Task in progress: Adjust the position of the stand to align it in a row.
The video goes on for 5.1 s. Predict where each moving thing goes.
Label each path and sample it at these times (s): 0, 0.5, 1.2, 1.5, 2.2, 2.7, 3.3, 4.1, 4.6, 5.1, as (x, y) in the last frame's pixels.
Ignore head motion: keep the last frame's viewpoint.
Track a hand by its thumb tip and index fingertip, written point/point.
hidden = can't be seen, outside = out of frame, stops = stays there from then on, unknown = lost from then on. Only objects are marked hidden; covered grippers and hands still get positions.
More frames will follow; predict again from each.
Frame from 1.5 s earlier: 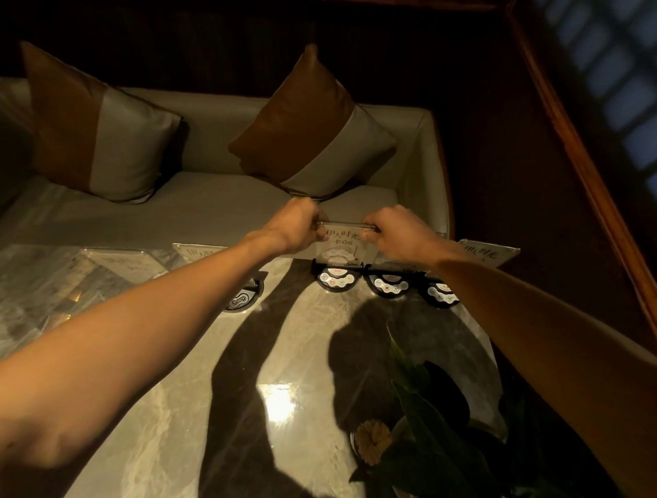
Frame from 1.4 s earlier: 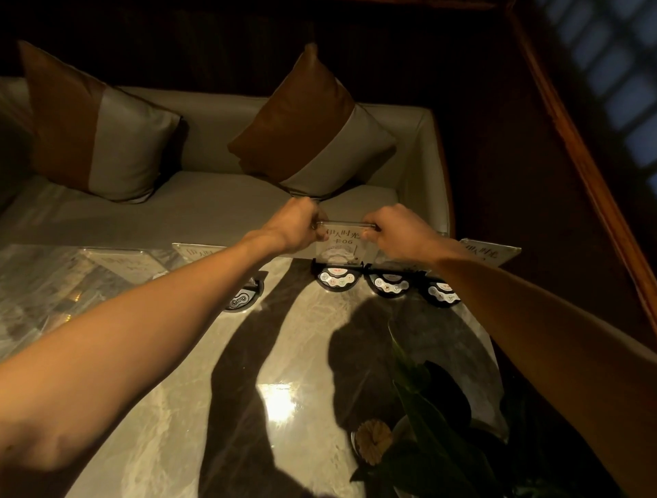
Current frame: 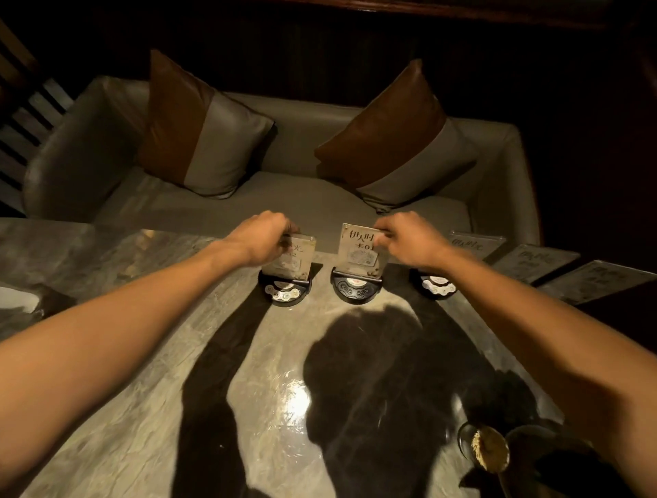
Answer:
clear acrylic sign stand with black base and white label: (291, 266) (333, 251) (343, 246) (343, 250) (342, 248) (342, 245) (342, 245) (349, 236) stops
clear acrylic sign stand with black base and dark label: (359, 261) (387, 255) (391, 255) (391, 255) (391, 255) (391, 251) (390, 252) (395, 255) (393, 254) (388, 260)
left hand: (289, 246)/(298, 238) (329, 233)/(339, 227) (343, 229)/(349, 222) (343, 229)/(349, 225) (342, 228)/(351, 221) (339, 225)/(348, 220) (348, 232)/(353, 214) (401, 231)/(401, 228) (420, 241)/(419, 226) (466, 246)/(470, 237)
right hand: (378, 238)/(374, 241) (406, 234)/(402, 232) (413, 233)/(409, 234) (412, 233)/(407, 231) (412, 233)/(407, 232) (413, 232)/(408, 232) (412, 234)/(406, 228) (477, 241)/(466, 240) (524, 249)/(518, 228) (552, 258)/(537, 241)

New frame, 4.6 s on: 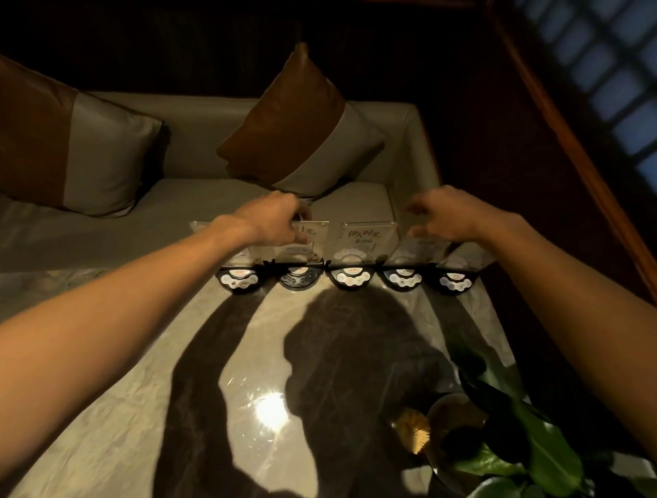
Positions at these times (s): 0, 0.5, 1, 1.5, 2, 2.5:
clear acrylic sign stand with black base and white label: (463, 263) (463, 263) (486, 261) (484, 260) (478, 258) (475, 263)
left hand: (315, 239)/(314, 223) (362, 236)/(366, 227) (365, 234)/(374, 230) (371, 240)/(374, 222) (364, 241)/(369, 227) (373, 233)/(366, 197)
right hand: (415, 231)/(409, 210) (441, 235)/(428, 221) (508, 240)/(494, 233) (511, 241)/(494, 234) (507, 241)/(495, 235) (483, 237)/(478, 209)

